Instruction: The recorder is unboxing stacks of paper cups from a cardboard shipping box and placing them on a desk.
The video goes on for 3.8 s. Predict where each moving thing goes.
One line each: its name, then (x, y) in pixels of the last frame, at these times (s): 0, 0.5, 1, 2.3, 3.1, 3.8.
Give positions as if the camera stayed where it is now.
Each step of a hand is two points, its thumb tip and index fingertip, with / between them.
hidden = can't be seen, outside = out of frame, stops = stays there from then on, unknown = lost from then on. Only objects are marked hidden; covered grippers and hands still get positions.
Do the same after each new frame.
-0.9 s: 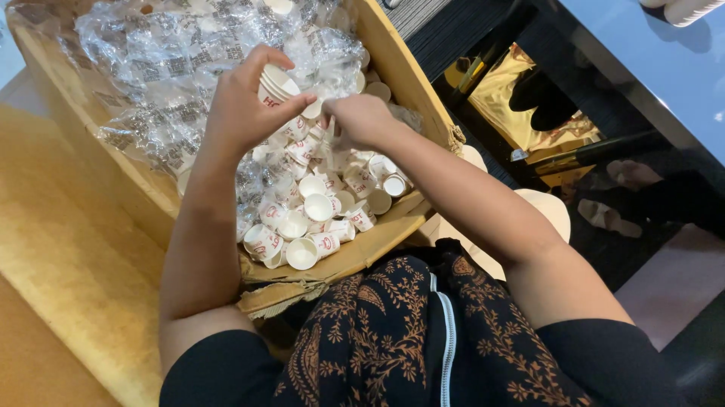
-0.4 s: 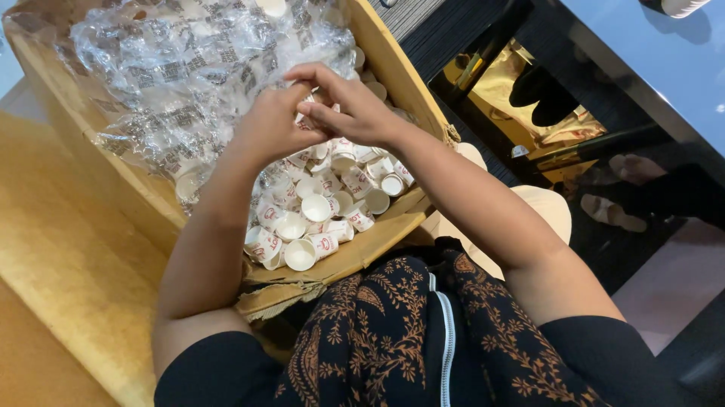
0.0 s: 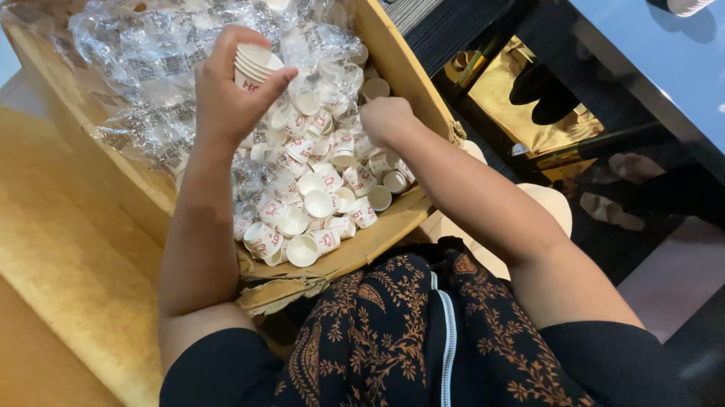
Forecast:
stack of white paper cups: (256, 68) (296, 94) (297, 95) (287, 85) (285, 100) (278, 89)
left hand: (294, 76)/(265, 53) (331, 115)/(309, 67) (325, 104)/(302, 77) (315, 105)/(301, 51) (307, 112)/(305, 70) (310, 116)/(294, 58)
right hand: (377, 134)/(374, 127) (326, 68)/(348, 54) (336, 98)/(347, 85) (312, 87)/(299, 42) (332, 144)/(332, 140) (328, 75)/(336, 72)

